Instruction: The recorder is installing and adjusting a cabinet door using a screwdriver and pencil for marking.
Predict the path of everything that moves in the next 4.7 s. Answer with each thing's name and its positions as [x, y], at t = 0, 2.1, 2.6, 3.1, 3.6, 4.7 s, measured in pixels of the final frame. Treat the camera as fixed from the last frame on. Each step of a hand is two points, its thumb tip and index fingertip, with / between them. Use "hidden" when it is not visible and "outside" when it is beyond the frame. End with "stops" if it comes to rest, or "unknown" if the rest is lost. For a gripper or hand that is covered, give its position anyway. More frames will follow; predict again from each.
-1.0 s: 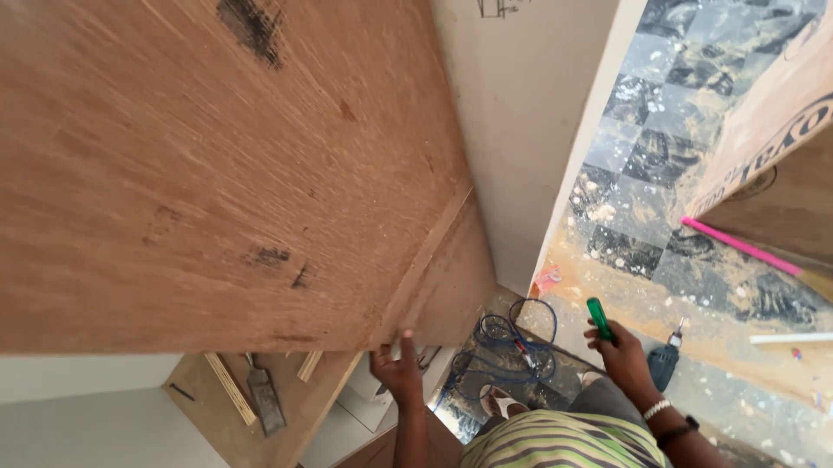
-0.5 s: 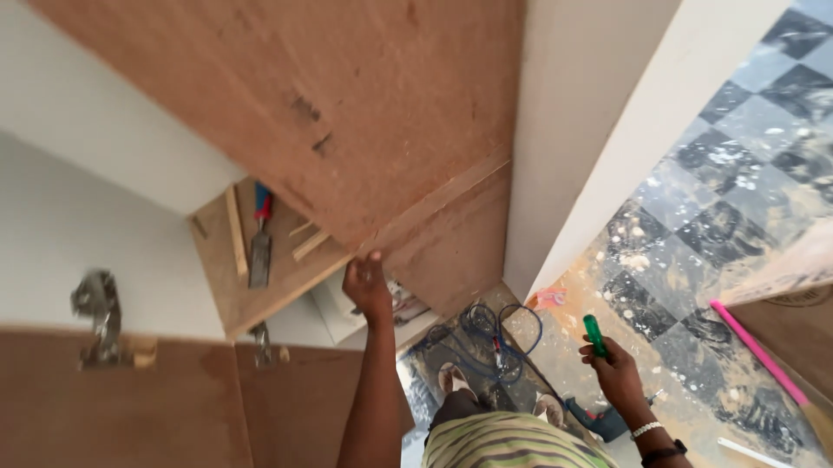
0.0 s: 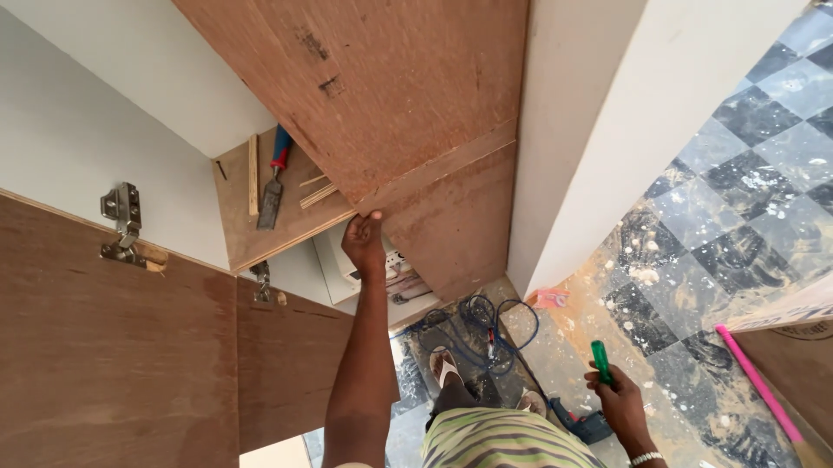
green and yellow screwdriver: [603, 364] hidden [729, 294] [529, 300] [390, 142] [423, 80]
plywood cabinet door with black printed logo: [391, 85] outside [697, 101] [652, 102] stops
left hand: [377, 215]/[372, 210] [435, 255]/[423, 254] [627, 378]/[623, 344] [466, 275]/[495, 226] [359, 170]/[368, 155] [391, 91]/[402, 116]

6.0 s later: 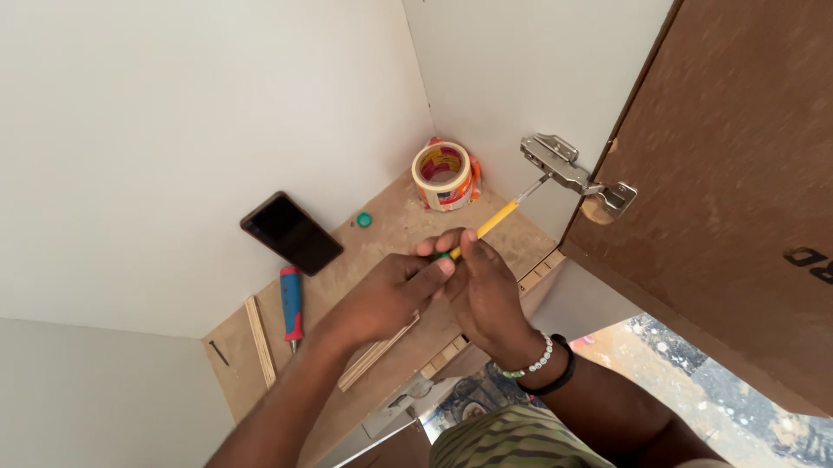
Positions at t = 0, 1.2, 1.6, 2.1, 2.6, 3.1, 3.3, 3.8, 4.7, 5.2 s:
left hand: [449, 267]/[435, 298] [445, 268]/[432, 277] [459, 270]/[429, 267] [450, 255]/[431, 269] [427, 286]/[412, 270] [437, 279]/[415, 256] [447, 279]/[422, 264] [435, 267]/[427, 278] [426, 270]/[419, 277] [431, 267]/[405, 254]
right hand: [477, 234]/[442, 252] [472, 212]/[460, 237] [484, 208]/[480, 240] [479, 211]/[461, 228] [442, 259]/[428, 245] [440, 247]/[438, 244] [461, 247]/[425, 243] [436, 219]/[415, 253] [444, 254]/[407, 245] [450, 246]/[419, 232]

